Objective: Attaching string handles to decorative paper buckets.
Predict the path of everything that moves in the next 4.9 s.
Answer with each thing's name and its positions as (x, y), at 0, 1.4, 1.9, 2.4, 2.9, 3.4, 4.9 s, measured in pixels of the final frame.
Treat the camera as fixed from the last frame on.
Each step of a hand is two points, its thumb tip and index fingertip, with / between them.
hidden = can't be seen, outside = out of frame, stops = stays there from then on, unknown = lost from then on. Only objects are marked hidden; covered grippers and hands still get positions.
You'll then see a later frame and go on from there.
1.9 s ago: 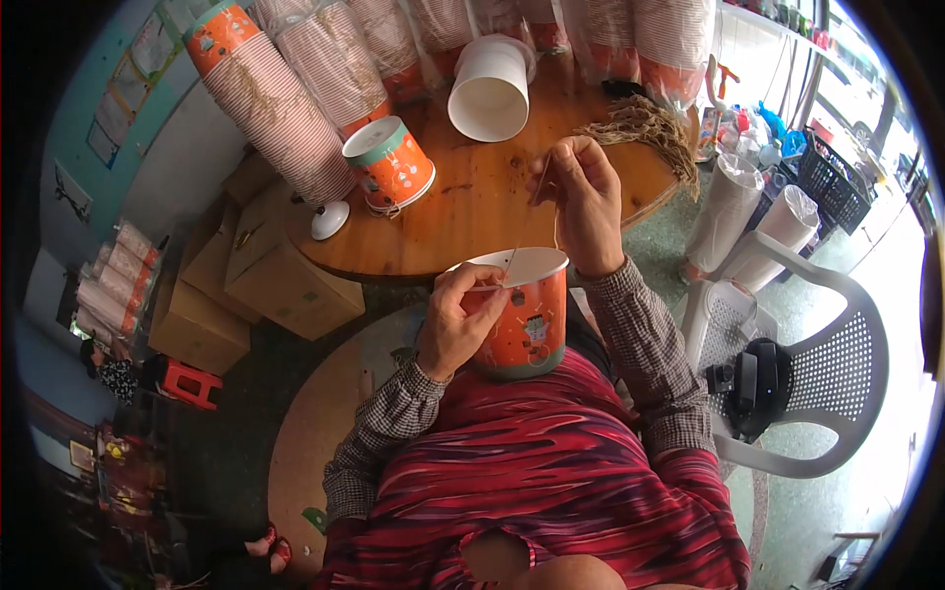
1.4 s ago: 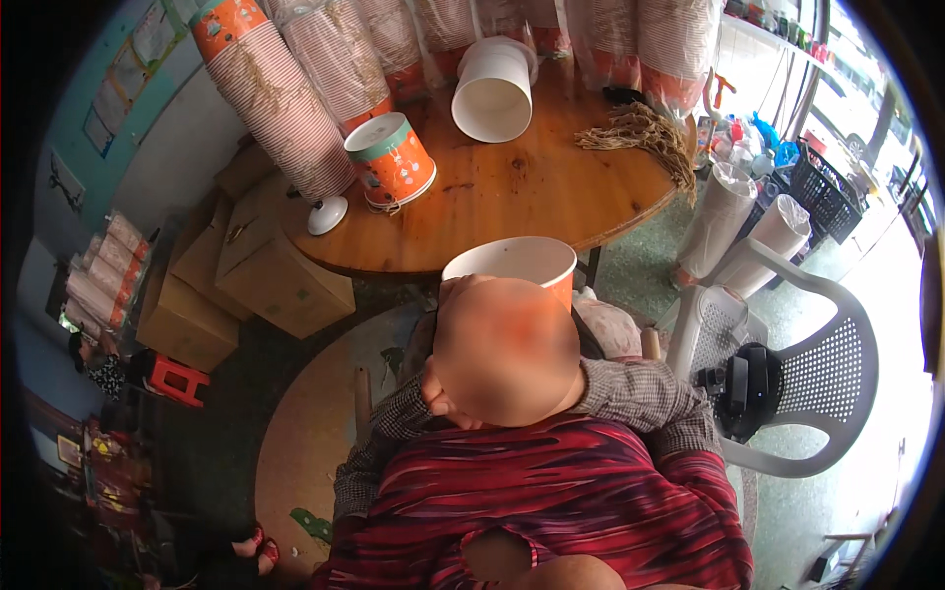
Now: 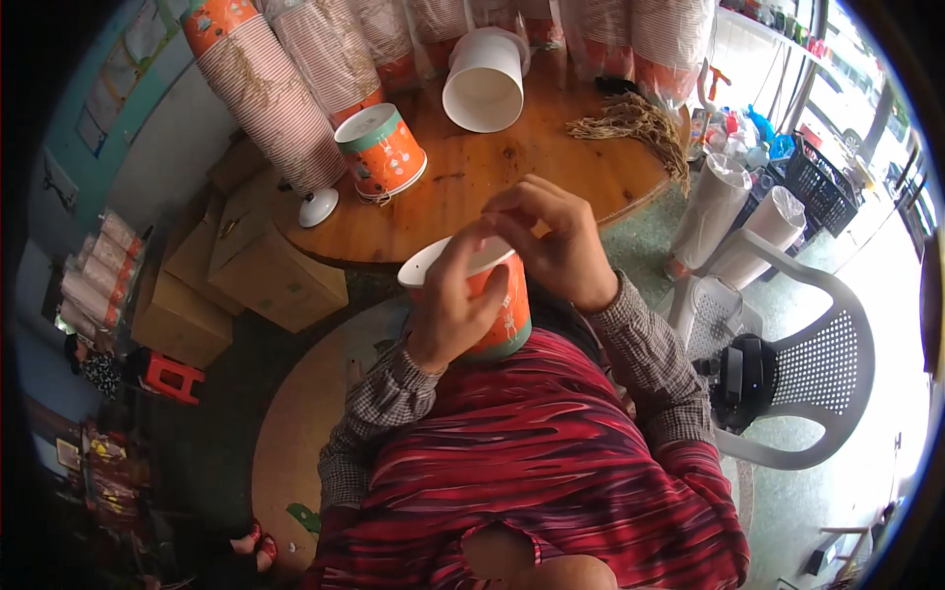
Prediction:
orange decorated paper bucket: (480, 302) (462, 312) (447, 306) (455, 306) (460, 307) stops
twine string handle: hidden hidden (420, 276) (435, 276) hidden hidden (487, 223)
left hand: (501, 267)/(493, 227) (441, 279)/(440, 275) (397, 262)/(399, 267) (419, 267)/(413, 276) (426, 273)/(416, 277) (430, 273)/(422, 270) (438, 287)/(437, 268)
right hand: (497, 220)/(497, 213) (446, 296)/(435, 263) (456, 275)/(456, 272) (457, 281)/(454, 276) (441, 287)/(439, 280) (451, 276)/(451, 268) (501, 225)/(502, 226)

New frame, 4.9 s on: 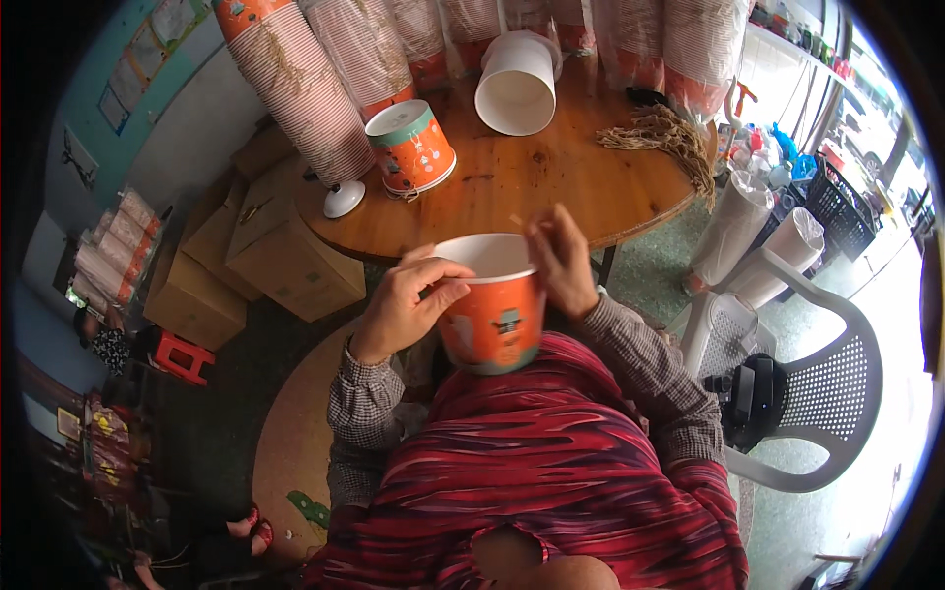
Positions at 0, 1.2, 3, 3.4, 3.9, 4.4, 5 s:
orange decorated paper bucket: (490, 305) (513, 306) stops
twine string handle: (520, 226) (522, 269) (526, 285) (513, 277) (502, 280) (514, 267) (492, 255)
left hand: (467, 285)/(467, 266) (505, 271)/(509, 266) (512, 288)/(503, 289) (497, 268)/(490, 272) (493, 260)/(486, 261) (505, 270)/(507, 271) (493, 265)/(499, 263)
right hand: (533, 229)/(534, 230) (549, 274)/(554, 267) (563, 296)/(555, 278) (530, 257)/(522, 246) (513, 278)/(508, 277) (514, 262)/(512, 257) (498, 255)/(488, 244)

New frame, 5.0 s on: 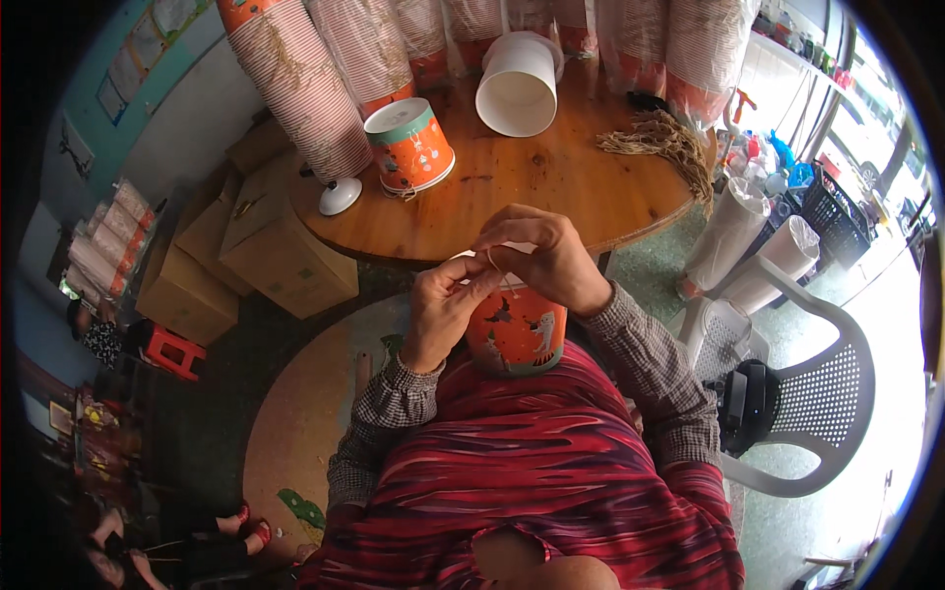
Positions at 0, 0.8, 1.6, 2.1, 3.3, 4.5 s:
right hand: (498, 259)/(488, 249) (513, 274)/(510, 259) (516, 287)/(511, 276) (499, 272)/(498, 267) (511, 264)/(514, 265) (506, 282)/(510, 273)

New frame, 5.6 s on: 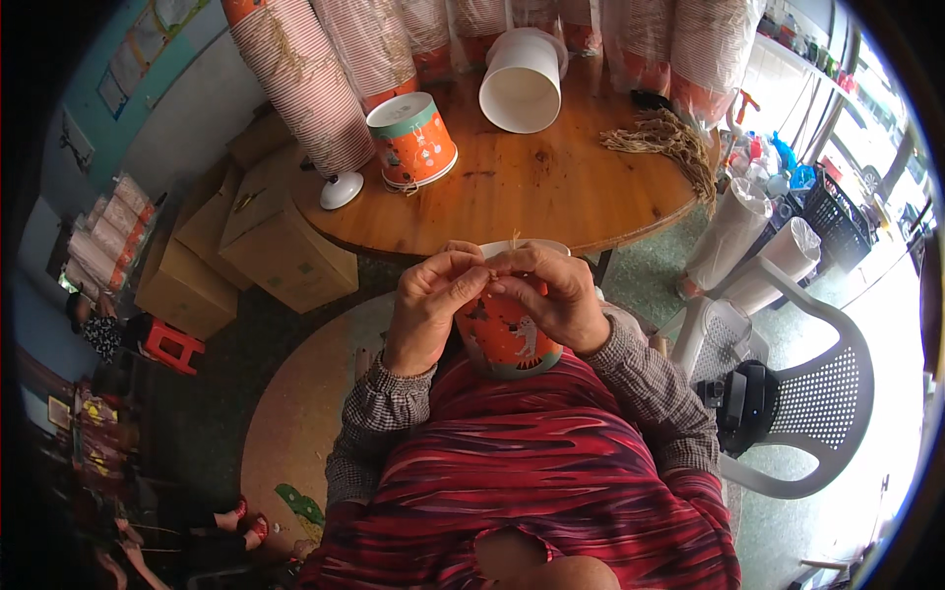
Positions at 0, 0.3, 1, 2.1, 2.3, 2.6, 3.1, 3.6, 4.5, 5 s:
twine string handle: (505, 257) (507, 257) (503, 259) (503, 262) (504, 264) (508, 260) (505, 256) (513, 261) (517, 277) (517, 276)
left hand: (480, 266)/(490, 267) (481, 271)/(491, 268) (493, 272)/(491, 270) (502, 272)/(497, 262) (503, 273)/(497, 265) (501, 267)/(496, 262) (493, 265)/(489, 264) (496, 268)/(491, 269) (506, 277)/(500, 276) (508, 281)/(506, 273)
right hand: (501, 286)/(498, 268) (506, 288)/(503, 275) (515, 270)/(515, 264) (522, 262)/(524, 257) (521, 267)/(520, 248) (510, 280)/(504, 247) (525, 262)/(524, 255) (571, 215)/(569, 209) (521, 259)/(526, 257) (525, 255)/(530, 253)

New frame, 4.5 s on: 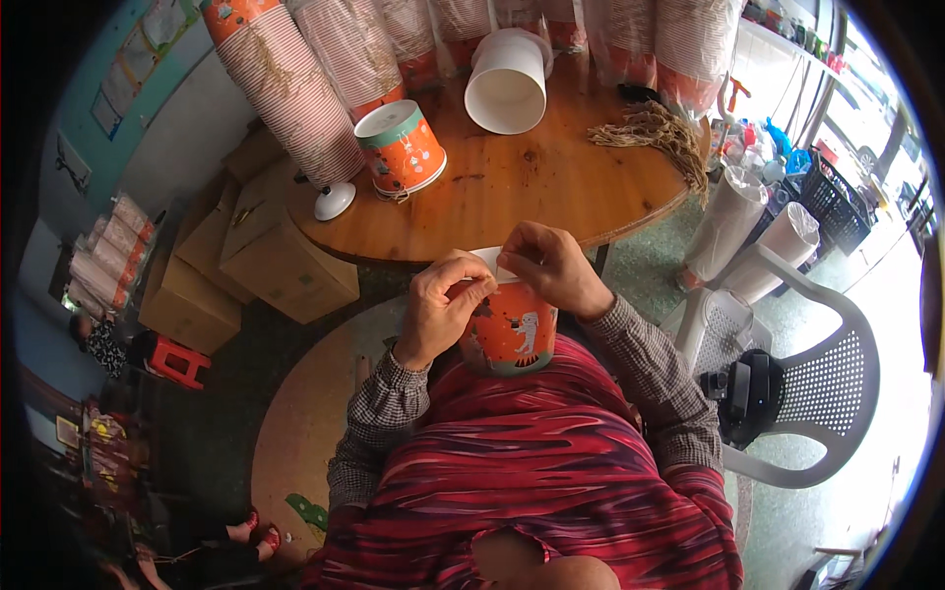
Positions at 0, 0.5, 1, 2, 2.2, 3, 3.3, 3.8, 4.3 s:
twine string handle: (505, 279) (506, 277) (500, 278) (495, 280) (498, 272) (492, 275) (490, 291) (529, 261) (523, 263)
left hand: (493, 280)/(488, 279) (496, 283)/(493, 276) (495, 286)/(495, 267) (491, 286)/(495, 275) (491, 284)/(493, 277) (479, 267)/(485, 256) (492, 280)/(496, 270) (480, 277)/(488, 266) (494, 291)/(495, 275)
right hand: (508, 261)/(514, 258) (513, 257)/(518, 254) (510, 257)/(516, 254) (510, 299)/(510, 289) (514, 259)/(516, 253) (511, 258)/(515, 251) (499, 286)/(501, 276) (567, 224)/(572, 223) (555, 242)/(561, 244)

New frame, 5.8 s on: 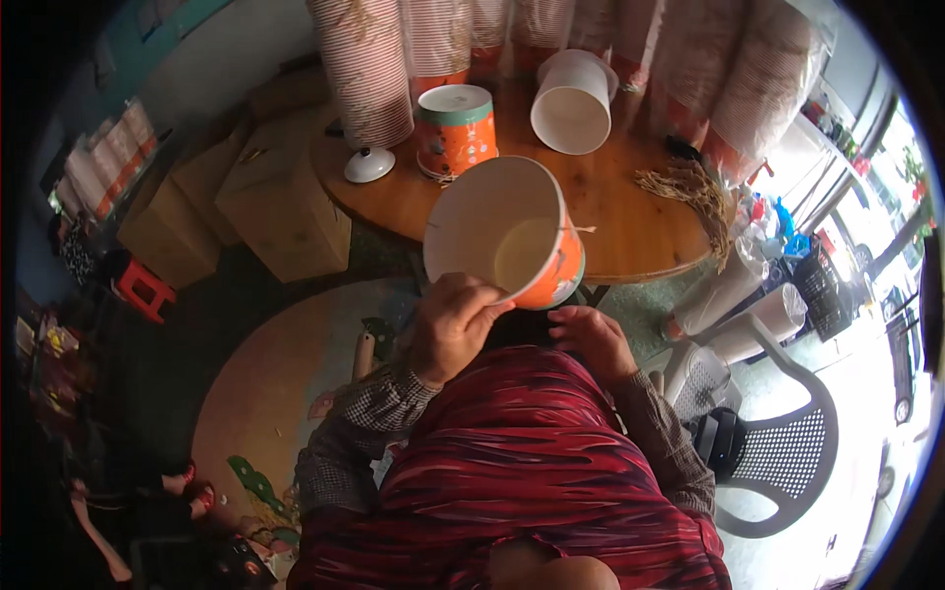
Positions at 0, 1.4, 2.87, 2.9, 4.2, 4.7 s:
orange decorated paper bucket: (505, 236) (497, 91) (454, 129) stops
white paper bucket: (571, 112) (571, 112) (571, 112) (571, 112) (563, 108) (560, 143)
left hand: (510, 304)/(501, 295) (478, 261)/(482, 257) (502, 314)/(503, 310) (501, 313)/(502, 310) (489, 325)/(487, 323) (493, 320)/(494, 317)
right hand: (591, 312)/(568, 308) (551, 105)/(554, 97) (476, 113)/(475, 95) (474, 116)/(473, 98) (587, 85)/(582, 80) (599, 115)/(583, 94)

